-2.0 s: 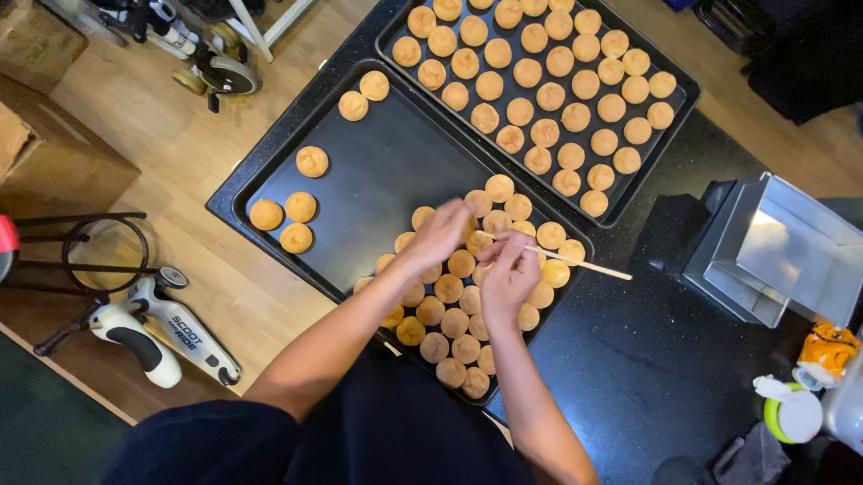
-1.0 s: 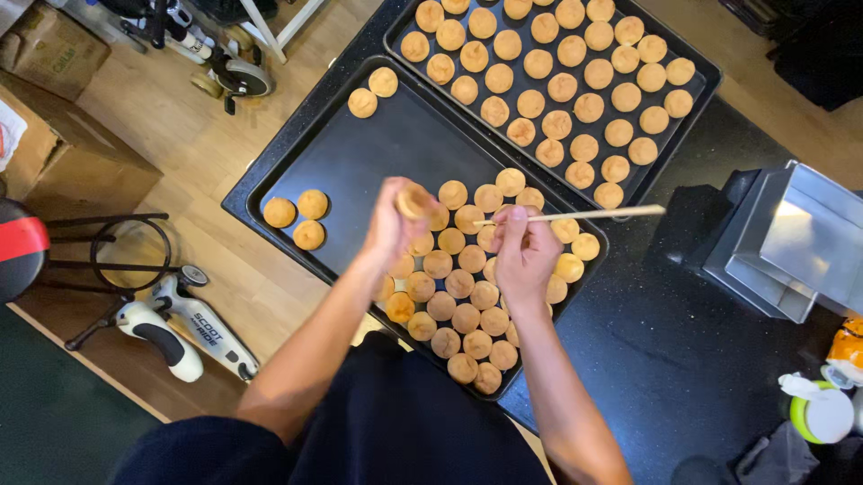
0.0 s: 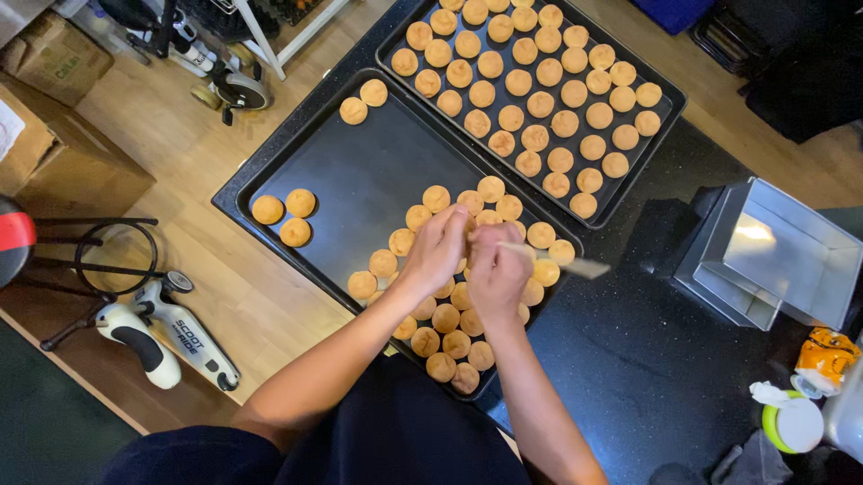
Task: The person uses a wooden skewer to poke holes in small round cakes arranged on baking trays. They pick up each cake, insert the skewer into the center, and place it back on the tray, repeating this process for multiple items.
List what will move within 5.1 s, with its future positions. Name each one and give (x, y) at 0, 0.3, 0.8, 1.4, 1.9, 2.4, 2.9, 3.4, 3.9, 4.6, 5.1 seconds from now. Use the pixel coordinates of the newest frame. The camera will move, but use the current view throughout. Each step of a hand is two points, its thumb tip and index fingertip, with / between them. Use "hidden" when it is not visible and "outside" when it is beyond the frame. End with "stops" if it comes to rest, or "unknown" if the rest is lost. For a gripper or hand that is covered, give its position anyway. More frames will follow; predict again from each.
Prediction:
wooden skewer: (546, 256) (555, 231) (565, 241) (556, 212) (593, 254) (596, 247) (552, 201) (555, 269) (538, 256) (533, 230) (518, 215)
small round golden cake: (468, 232) (468, 237) (481, 237) hidden hidden (462, 172) stops
small round golden cake: (301, 202) (301, 202) (301, 202) (301, 202) (301, 202) (350, 201) (411, 199) (463, 224) hidden hidden hidden
small round golden cake: (295, 232) (295, 232) (295, 232) (295, 232) (295, 232) (295, 232) (295, 232) (295, 232) (295, 232) (311, 223) (367, 209)
left hand: (462, 208)/(467, 232) (458, 210)/(472, 226) (470, 213)/(485, 232) (482, 215)/(479, 232) (472, 149)/(457, 151) (352, 179)/(327, 154) (391, 175)/(419, 187) (450, 194)/(473, 217) (468, 212)/(472, 230) (363, 243)/(341, 236) (348, 182)/(381, 195)
right hand: (492, 229)/(479, 239) (501, 224)/(482, 239) (517, 223)/(500, 235) (503, 217)/(491, 231) (558, 233)/(536, 239) (559, 230)/(536, 240) (499, 198)/(482, 210) (483, 227)/(474, 231) (486, 233)/(477, 243) (497, 228)/(478, 244) (476, 216)/(458, 229)

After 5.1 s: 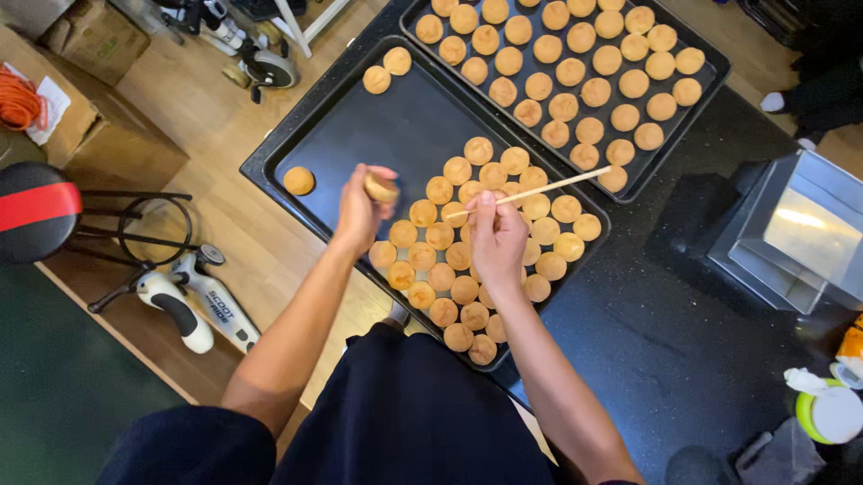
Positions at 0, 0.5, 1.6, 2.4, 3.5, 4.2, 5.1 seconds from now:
wooden skewer: (530, 193) (551, 213) (531, 230) (534, 207) (565, 211) (557, 190) (563, 192)
small round golden cake: (379, 189) (454, 212) (455, 214) (384, 215) (372, 220) stops
small round golden cake: (298, 181) (298, 181) (298, 181) (298, 181) (456, 199) (468, 211) hidden
left hand: (361, 162)/(393, 175) (450, 169)/(471, 198) (448, 182)/(463, 209) (394, 206)/(375, 199) (449, 155)/(484, 183) (459, 180)/(470, 206) (416, 177)/(387, 174)
right hand: (486, 193)/(469, 208) (479, 194)/(468, 207) (478, 209)/(468, 219) (494, 200)/(475, 216) (482, 187)/(472, 201) (503, 192)/(483, 212) (527, 181)/(502, 197)

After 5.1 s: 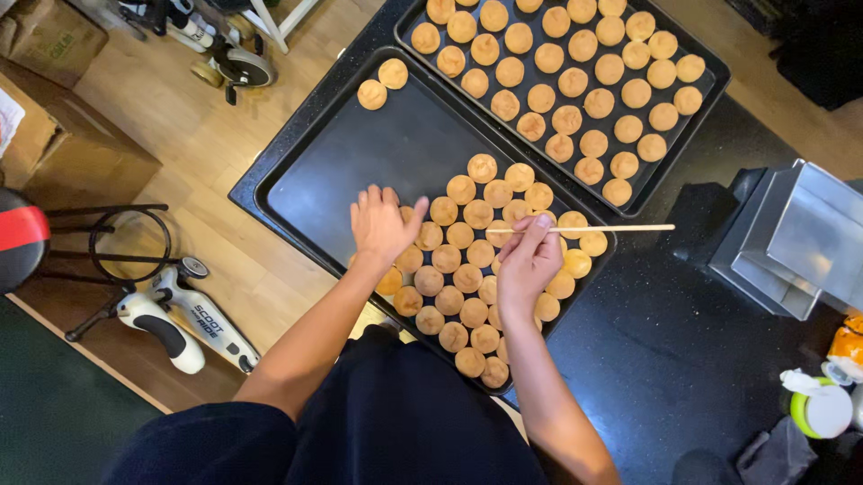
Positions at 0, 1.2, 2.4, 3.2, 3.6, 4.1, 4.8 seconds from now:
wooden skewer: (580, 229) (558, 216) (619, 271) (596, 260) (598, 242) (585, 222) (597, 251)
small round golden cake: (372, 94) hidden (514, 254) (440, 209) (413, 192) stops
small round golden cake: (392, 73) (392, 73) (392, 73) (392, 73) (392, 73) (427, 127) (484, 216)
left hand: (423, 203)/(392, 200) (423, 179)/(413, 164) (507, 226)/(524, 255) (450, 182)/(436, 181) (415, 132)/(387, 114) (417, 107)/(420, 114) (483, 181)/(507, 209)
right hand: (544, 218)/(517, 232) (519, 213)/(497, 227) (558, 250)/(535, 261) (541, 235)/(524, 246) (549, 222)/(528, 235) (531, 207)/(513, 220) (525, 218)/(511, 227)

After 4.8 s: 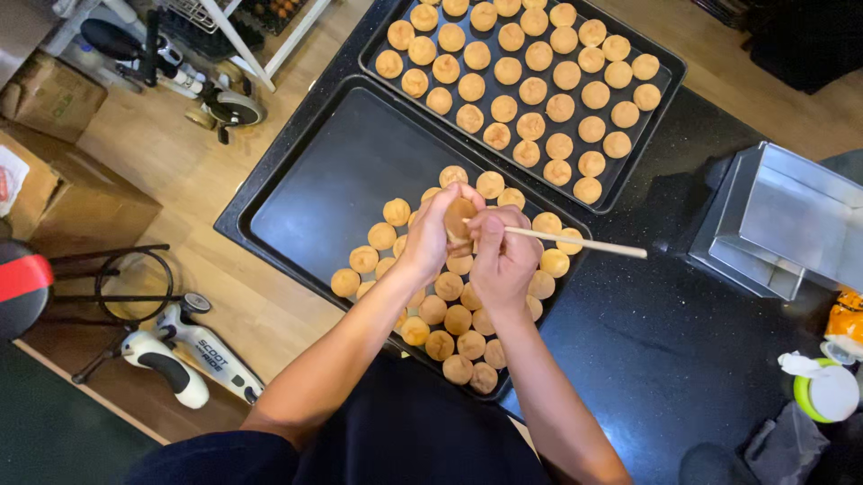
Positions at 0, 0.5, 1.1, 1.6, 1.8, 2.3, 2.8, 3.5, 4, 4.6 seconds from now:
wooden skewer: (556, 238) (541, 264) (541, 255) (601, 250) (635, 287) (678, 375) (739, 317) (560, 226) (537, 234) (522, 207)
small round golden cake: (460, 218) (467, 234) (456, 202) (449, 181) (443, 177) stops
small round golden cake: (587, 190) (587, 190) (587, 190) (587, 190) (587, 190) (578, 202) (567, 217) (475, 206) (440, 194) hidden
left hand: (450, 185)/(476, 209) (456, 216)/(473, 232) (448, 193)/(449, 199) (447, 163)/(435, 154) (544, 177)/(557, 150) (601, 204)/(616, 183) (575, 176)/(589, 220) (483, 166)/(495, 197) (442, 146)/(457, 192) (452, 165)/(453, 200)
right hand: (486, 214)/(475, 224) (494, 245)/(482, 251) (494, 234)/(482, 242) (555, 228)/(534, 238) (591, 261)/(566, 267) (646, 342)/(618, 340) (676, 254)/(650, 259) (507, 189)/(494, 200) (477, 189)/(459, 198) (460, 196)/(452, 204)

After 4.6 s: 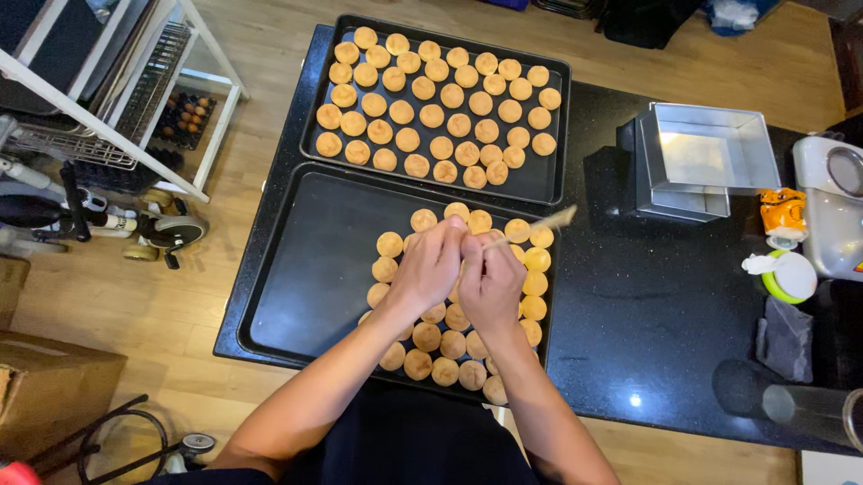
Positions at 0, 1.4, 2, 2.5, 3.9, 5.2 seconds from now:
wooden skewer: (526, 232) (633, 254) (599, 188) (576, 212) (583, 245) (602, 255)
small round golden cake: (496, 172) (482, 158) (500, 210) (477, 227) (477, 237) (499, 250)
left hand: (457, 217)/(462, 244) (505, 184)/(503, 160) (498, 176)/(517, 202) (474, 193)/(491, 215) (478, 197)/(503, 220) (497, 202)/(518, 238)
right hand: (472, 239)/(466, 248) (602, 247)/(578, 259) (542, 182)/(532, 196) (523, 205)/(511, 217) (531, 229)/(505, 237) (554, 237)/(535, 246)

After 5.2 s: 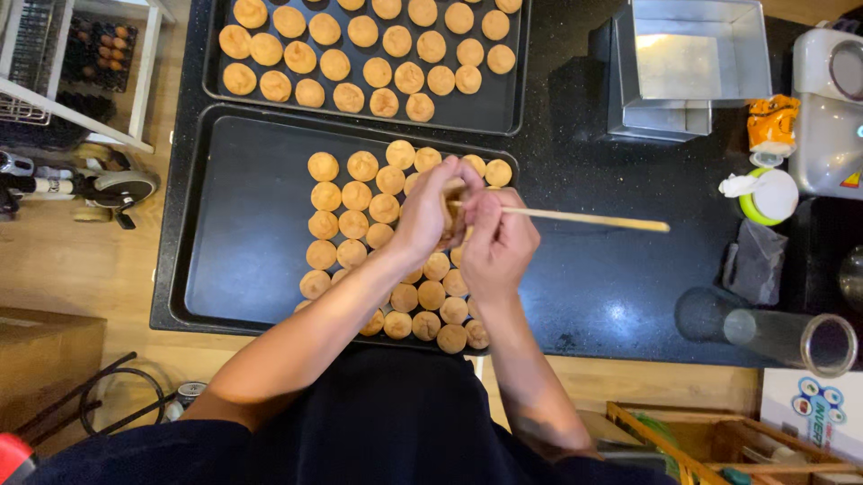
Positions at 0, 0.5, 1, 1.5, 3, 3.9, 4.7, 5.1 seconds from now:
wooden skewer: (561, 216) (604, 253) (575, 212) (561, 191) (536, 200) (605, 201) (536, 162) (495, 172)
small round golden cake: (452, 209) (451, 201) (469, 224) hidden (343, 138) (346, 146) stops
small round golden cake: (441, 79) (441, 79) (441, 79) (441, 79) (441, 79) hidden (443, 181) hidden
left hand: (444, 154)/(471, 196) (440, 161)/(469, 201) (462, 173)/(475, 195) (468, 181)/(465, 199) (355, 147)/(325, 134) (449, 90)/(449, 52) (433, 139)/(461, 169) (394, 179)/(411, 201)
right hand: (505, 199)/(486, 208) (527, 211)/(504, 216) (525, 200)/(497, 211) (510, 193)/(487, 210) (508, 192)/(487, 205) (575, 188)/(549, 197) (474, 161)/(466, 168) (439, 186)/(424, 203)

